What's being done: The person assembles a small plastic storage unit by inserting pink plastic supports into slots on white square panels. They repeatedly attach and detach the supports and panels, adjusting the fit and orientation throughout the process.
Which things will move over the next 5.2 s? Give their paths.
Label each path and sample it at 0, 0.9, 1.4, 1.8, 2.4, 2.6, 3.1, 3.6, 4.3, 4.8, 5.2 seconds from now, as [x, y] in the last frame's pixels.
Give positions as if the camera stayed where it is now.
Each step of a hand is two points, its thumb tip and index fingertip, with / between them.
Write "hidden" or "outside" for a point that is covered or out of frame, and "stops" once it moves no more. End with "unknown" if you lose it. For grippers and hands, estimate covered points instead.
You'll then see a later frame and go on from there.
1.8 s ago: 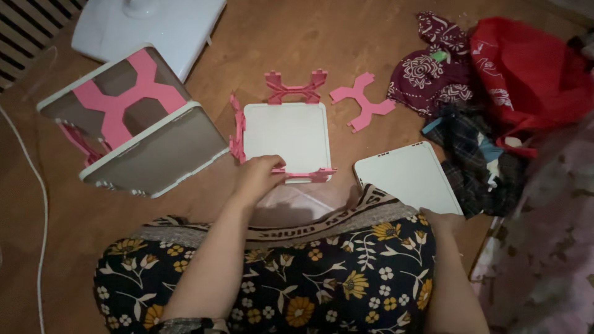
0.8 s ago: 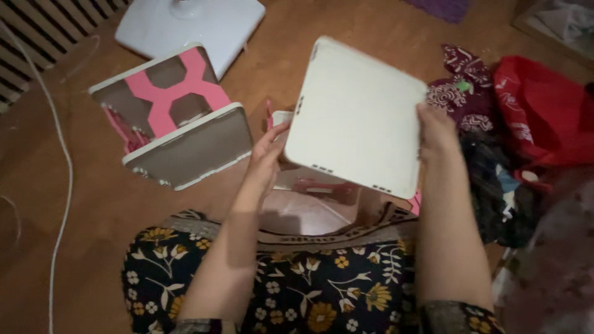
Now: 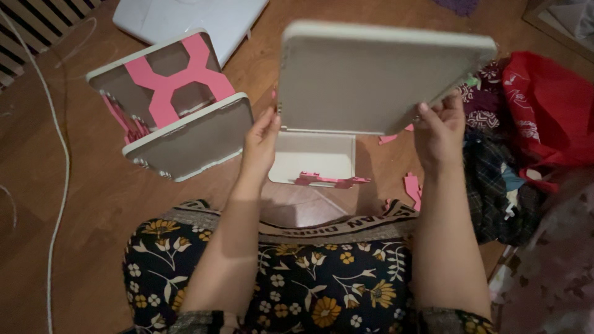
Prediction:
white square slotted panel: [371, 79] [334, 105] [335, 111] [330, 121] [326, 122] [324, 123] [324, 121] [326, 120] [431, 78] [424, 59] [332, 85]
white panel with three pink supports attached: [313, 151] [313, 151] [313, 151] [313, 151] [313, 151] [313, 151] [313, 151] [313, 151] [314, 145] [328, 149] [323, 178]
left hand: [275, 118]/[274, 105] [288, 137]/[285, 114] [275, 129]/[274, 124] [277, 139]/[269, 133] [272, 142]/[267, 138] [271, 141]/[265, 136] [271, 142]/[265, 138] [271, 138]/[263, 141] [279, 175]/[273, 172] [280, 148]/[275, 150] [325, 134]/[319, 114]
right hand: [417, 109]/[432, 85] [389, 122]/[398, 101] [390, 121]/[394, 103] [382, 125]/[385, 108] [378, 128]/[382, 111] [377, 128]/[381, 110] [377, 129]/[380, 111] [379, 124]/[384, 108] [479, 116]/[500, 102] [470, 104]/[500, 84] [346, 145]/[338, 132]

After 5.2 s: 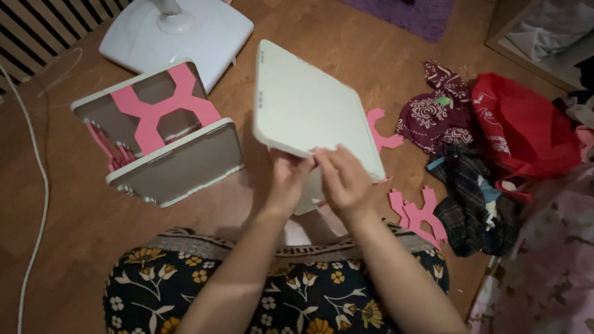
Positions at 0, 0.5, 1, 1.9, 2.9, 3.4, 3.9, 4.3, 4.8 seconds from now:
white square slotted panel: [314, 109] [324, 117] [409, 87] [375, 131] [356, 165] [357, 163] [386, 152] [391, 167] [400, 167]
white panel with three pink supports attached: [314, 190] [314, 190] [311, 166] [318, 173] [311, 212] [302, 192] [330, 178] [320, 180] [289, 141]
left hand: [309, 155]/[302, 136] [264, 143]/[271, 133] [267, 149]/[259, 148] [296, 176]/[281, 168] [300, 183]/[296, 185] [298, 177]/[290, 156] [294, 186]/[282, 176] [281, 165]/[279, 164] [296, 144]/[291, 115]
right hand: [328, 165]/[320, 153] [372, 140]/[418, 120] [453, 140]/[446, 130] [433, 146]/[424, 142] [409, 139]/[421, 142] [407, 138]/[403, 145] [410, 157]/[363, 150] [367, 156]/[352, 161] [384, 145]/[363, 144]

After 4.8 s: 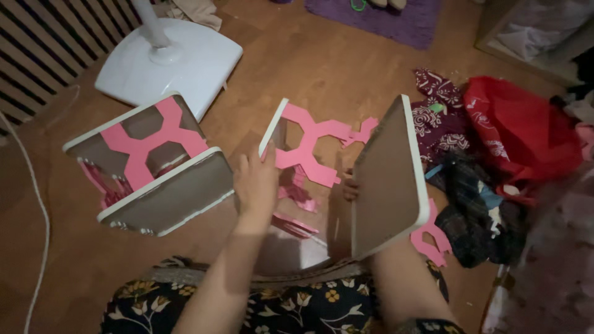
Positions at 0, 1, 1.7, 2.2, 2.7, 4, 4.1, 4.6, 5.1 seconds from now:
white square slotted panel: [388, 181] [359, 191] [361, 185] [360, 191] [344, 177] [328, 177] stops
white panel with three pink supports attached: [272, 167] [265, 163] [282, 186] [282, 207] [292, 237] [290, 239] stops
left hand: [278, 170]/[270, 142] [364, 196]/[354, 180] [293, 183]/[281, 173] [303, 162]/[280, 133] [301, 190]/[277, 182] [301, 159]/[293, 161] stops
right hand: [369, 160]/[349, 160] [359, 155]/[358, 150] [362, 146]/[359, 144] [355, 162]/[353, 152] [335, 149]/[336, 147] [322, 151]/[321, 143] [320, 152]/[318, 144] stops

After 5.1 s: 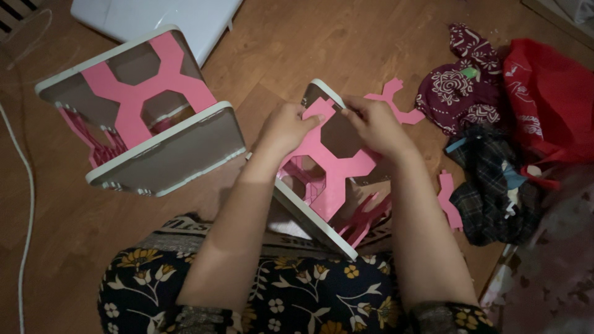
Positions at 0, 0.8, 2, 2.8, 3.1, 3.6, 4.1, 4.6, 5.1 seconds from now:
right hand: [343, 114]/[341, 102] [362, 103]/[347, 104] [350, 121]/[344, 117] [365, 129]/[353, 120] [365, 129]/[352, 119] [362, 131]/[351, 119] [355, 127]/[348, 119] [337, 114]/[336, 107] [415, 90]/[391, 92]

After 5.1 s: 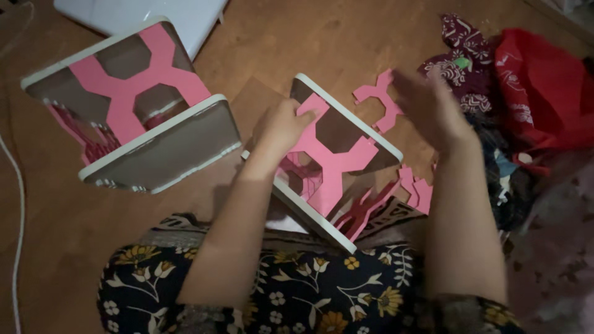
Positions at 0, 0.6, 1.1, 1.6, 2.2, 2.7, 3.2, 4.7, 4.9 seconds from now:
white square slotted panel: [343, 127] [344, 125] [343, 117] [341, 119] [309, 104] [305, 106] [302, 110] stops
white panel with three pink supports attached: [299, 204] [295, 201] [292, 188] [291, 191] [314, 188] [312, 196] [318, 199] stops
left hand: [314, 113]/[299, 115] [357, 154]/[342, 123] [354, 163]/[350, 135] [354, 165]/[352, 133] [355, 131]/[329, 108] [350, 104]/[349, 106] [351, 101]/[349, 104] [351, 101]/[344, 103] [350, 100]/[343, 103]
right hand: [405, 81]/[382, 84] [378, 121]/[364, 123] [367, 134]/[360, 126] [366, 130]/[359, 131] [367, 148]/[368, 140] [365, 153]/[360, 143] [364, 150]/[359, 142] [365, 148]/[358, 135] [364, 146]/[357, 134]

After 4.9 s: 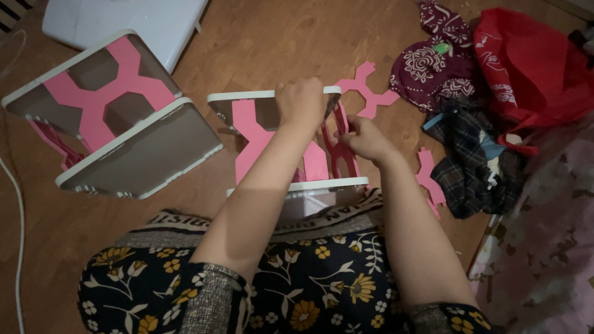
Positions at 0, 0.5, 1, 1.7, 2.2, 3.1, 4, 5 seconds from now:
white square slotted panel: [272, 109] [269, 103] [275, 66] [286, 96] [286, 91] [278, 91] [276, 95] [277, 105]
white panel with three pink supports attached: [297, 195] [299, 188] [302, 170] [350, 165] [346, 166] [338, 170] [337, 176] [334, 181]
left hand: [320, 92]/[315, 95] [317, 85]/[310, 87] [307, 84]/[305, 74] [247, 127]/[244, 110] [260, 115]/[263, 92] [251, 118]/[253, 98] [255, 128]/[256, 105] [244, 138]/[251, 120]
right hand: [341, 137]/[335, 126] [341, 135]/[334, 125] [344, 120]/[351, 80] [290, 142]/[289, 101] [321, 103]/[334, 71] [319, 108]/[328, 70] [314, 117]/[315, 75] [311, 118]/[322, 77]

